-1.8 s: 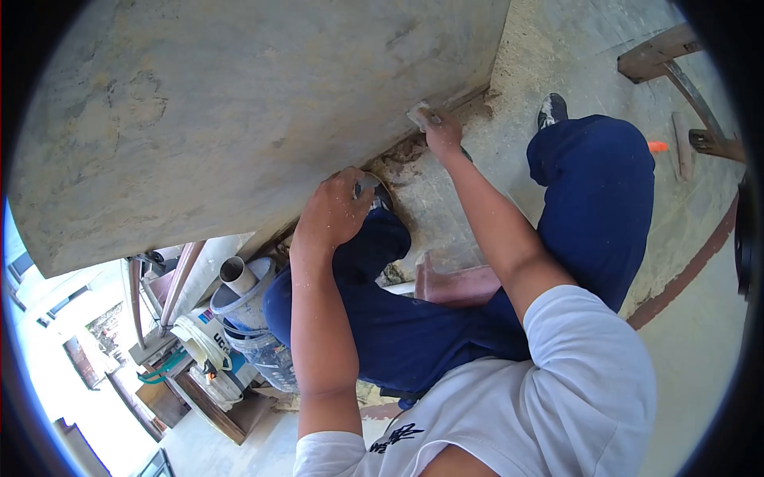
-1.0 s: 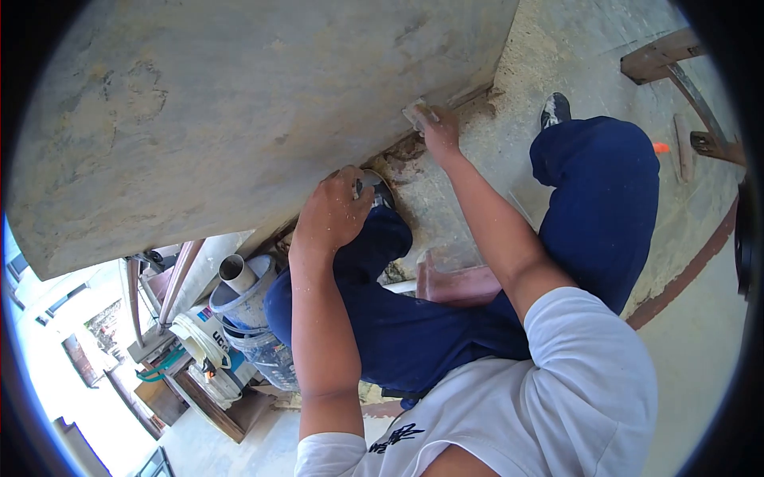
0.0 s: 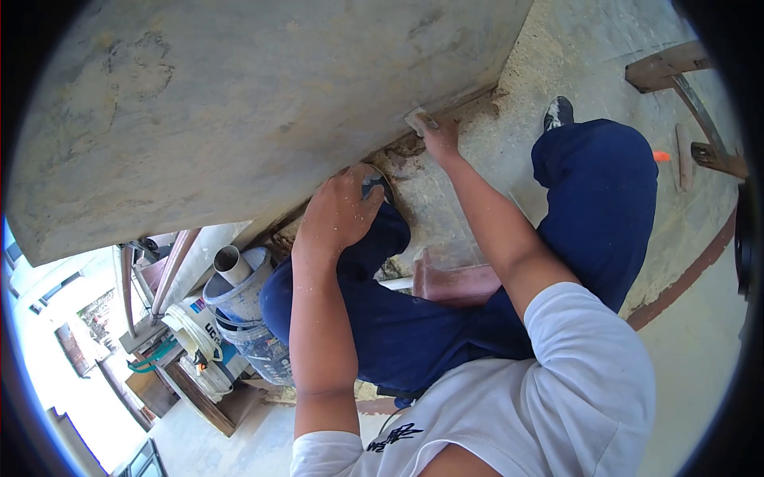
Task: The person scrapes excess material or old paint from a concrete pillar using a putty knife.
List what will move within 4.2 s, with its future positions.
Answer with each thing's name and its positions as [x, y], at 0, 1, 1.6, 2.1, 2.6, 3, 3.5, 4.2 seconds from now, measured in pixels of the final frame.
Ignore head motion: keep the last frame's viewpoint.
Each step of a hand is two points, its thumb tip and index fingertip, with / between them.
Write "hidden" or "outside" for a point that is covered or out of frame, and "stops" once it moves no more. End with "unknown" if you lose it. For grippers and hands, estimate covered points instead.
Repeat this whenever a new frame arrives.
paint-crusted putty knife: [424, 125] [402, 133] [411, 132] [396, 137] [387, 138] [369, 143] [368, 141] [381, 154]
left hand: [377, 187]/[365, 172] [372, 193]/[361, 180] [366, 201]/[357, 187] [371, 187]/[360, 172] [375, 189]/[363, 176] [372, 191]/[361, 179] [356, 190]/[344, 178] [347, 188]/[338, 178]
right hand: [415, 116]/[425, 114] [392, 124]/[402, 129] [405, 124]/[415, 128] [385, 125]/[396, 129] [376, 130]/[388, 134] [359, 135]/[370, 137] [358, 133]/[368, 135] [374, 150]/[381, 150]

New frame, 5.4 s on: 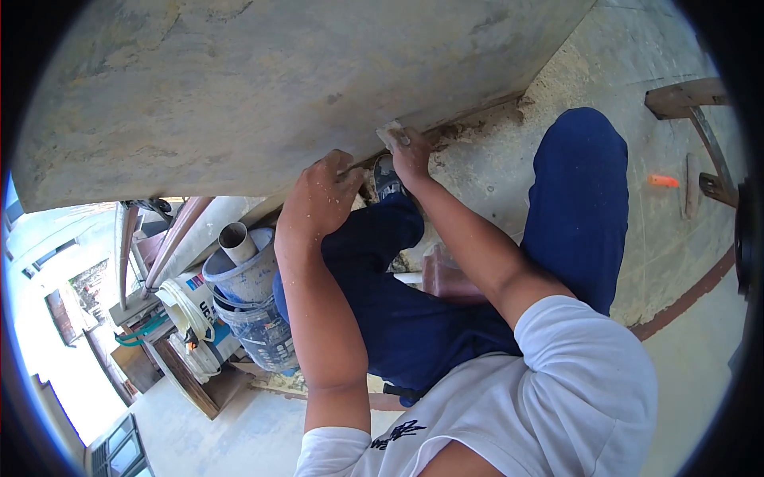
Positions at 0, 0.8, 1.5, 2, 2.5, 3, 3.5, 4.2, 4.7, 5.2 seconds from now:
paint-crusted putty knife: [394, 141] [399, 143] [368, 144] [382, 139] [411, 126] [406, 129] [403, 113] [393, 129] [390, 127] [411, 129]
left hand: [358, 173]/[346, 163] [301, 187]/[300, 182] [312, 188]/[312, 175] [298, 186]/[300, 180] [304, 183]/[302, 175] [318, 184]/[314, 176] [325, 177]/[321, 170] [329, 173]/[325, 164] [316, 172]/[323, 168] [321, 176]/[318, 167]
right hand: [389, 132]/[396, 136] [389, 125]/[392, 127] [355, 120]/[354, 120] [368, 117]/[368, 121] [400, 108]/[401, 112] [393, 109]/[394, 114] [396, 109]/[399, 113] [387, 120]/[394, 125] [382, 119]/[387, 123] [396, 113]/[401, 119]

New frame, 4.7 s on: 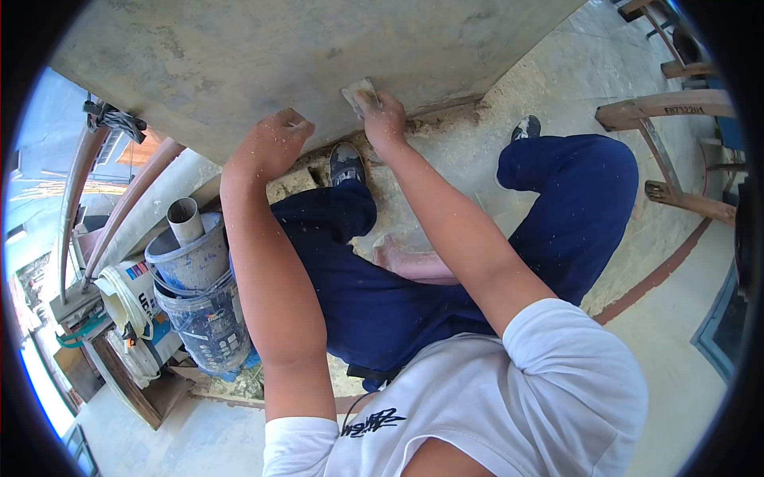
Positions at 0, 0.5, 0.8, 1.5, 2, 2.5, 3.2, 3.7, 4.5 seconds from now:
paint-crusted putty knife: [364, 104] [385, 106] [355, 88] [365, 114] [347, 118] [343, 103] [332, 120] [306, 125] [330, 72]
left hand: [297, 125]/[301, 126] [305, 125]/[297, 122] [305, 130]/[306, 127] [285, 129]/[283, 127] [273, 127]/[275, 123] [278, 138]/[282, 126] [246, 139]/[252, 131] [237, 146]/[250, 143] [240, 159]/[250, 161]
right hand: [358, 94]/[361, 100] [374, 89]/[376, 97] [350, 78]/[351, 86] [356, 104]/[362, 111] [337, 106]/[346, 115] [336, 89]/[338, 97] [327, 112]/[335, 122] [299, 114]/[309, 123] [328, 46]/[324, 55]

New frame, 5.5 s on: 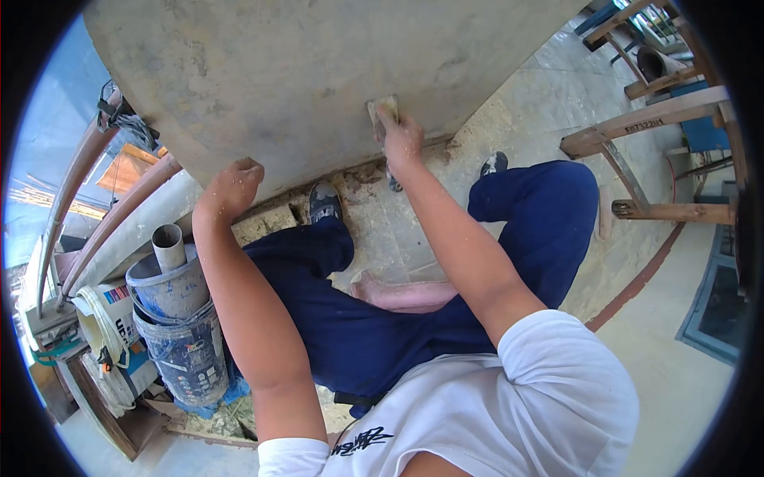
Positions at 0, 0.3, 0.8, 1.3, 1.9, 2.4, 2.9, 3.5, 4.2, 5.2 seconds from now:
paint-crusted putty knife: [383, 129] [412, 71] [434, 99] [397, 97] [381, 84] [390, 97] [369, 104] [374, 198] [339, 196] [332, 172]
left hand: [254, 176]/[258, 173] [260, 169]/[262, 167] [270, 161]/[272, 157] [269, 157]/[272, 157] [269, 169]/[272, 171] [261, 169]/[265, 164] [269, 173]/[274, 173] [366, 180]/[349, 186] [334, 183]/[340, 183] [328, 162]/[324, 161]
right hand: [378, 106]/[378, 115] [411, 34]/[403, 44] [429, 59]/[426, 74] [391, 63]/[389, 78] [376, 56]/[377, 79] [382, 63]/[382, 79] [361, 70]/[364, 89] [380, 169]/[372, 172] [446, 150]/[448, 139] [437, 158]/[442, 153]

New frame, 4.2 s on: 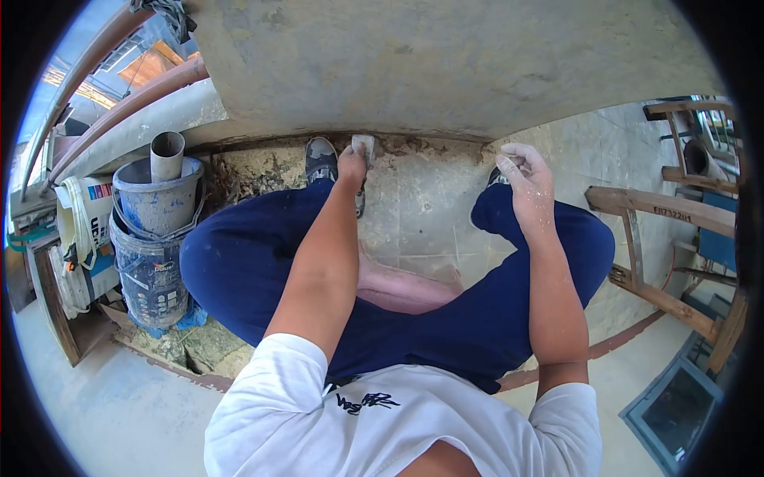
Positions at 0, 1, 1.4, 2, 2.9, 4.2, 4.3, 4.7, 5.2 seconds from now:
paint-crusted putty knife: [362, 157] [364, 131] [339, 137] [345, 128] [351, 128] [343, 129] [341, 127] [342, 114] [340, 124]
left hand: [361, 143]/[367, 145] [364, 120]/[360, 117] [347, 137]/[335, 135] [343, 125]/[337, 130] [354, 122]/[344, 129] [349, 118]/[338, 127] [343, 119]/[333, 130] [348, 110]/[338, 118] [345, 115]/[337, 121]
right hand: [499, 159]/[504, 149] [484, 162]/[490, 158] [482, 169]/[488, 165] [475, 172]/[483, 168] [485, 172]/[493, 166] [492, 170]/[500, 164] [494, 172]/[502, 166] stops

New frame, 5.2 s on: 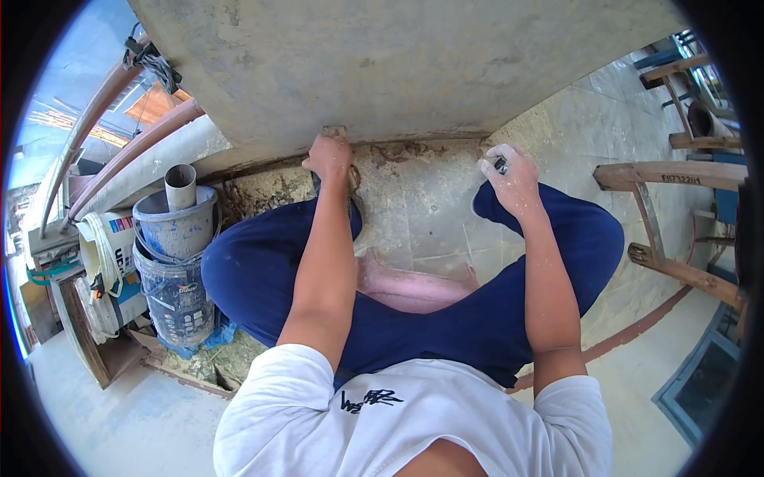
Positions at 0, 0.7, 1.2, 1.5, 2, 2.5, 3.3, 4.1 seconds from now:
paint-crusted putty knife: [333, 140] [337, 138] [337, 147] [338, 128] [348, 142] [343, 156] [373, 186] [369, 168]
left hand: [336, 130]/[331, 137] [340, 128]/[337, 142] [332, 129]/[324, 138] [339, 123]/[332, 134] [342, 129]/[336, 140] [337, 126]/[335, 137] [365, 167]/[363, 172] [288, 149]/[273, 139]
right hand: [483, 164]/[492, 156] [485, 167]/[494, 158] [477, 161]/[486, 151] [484, 171]/[492, 161] [485, 164]/[494, 153] [484, 166]/[492, 154] [372, 177]/[370, 175] [369, 146]/[371, 147]

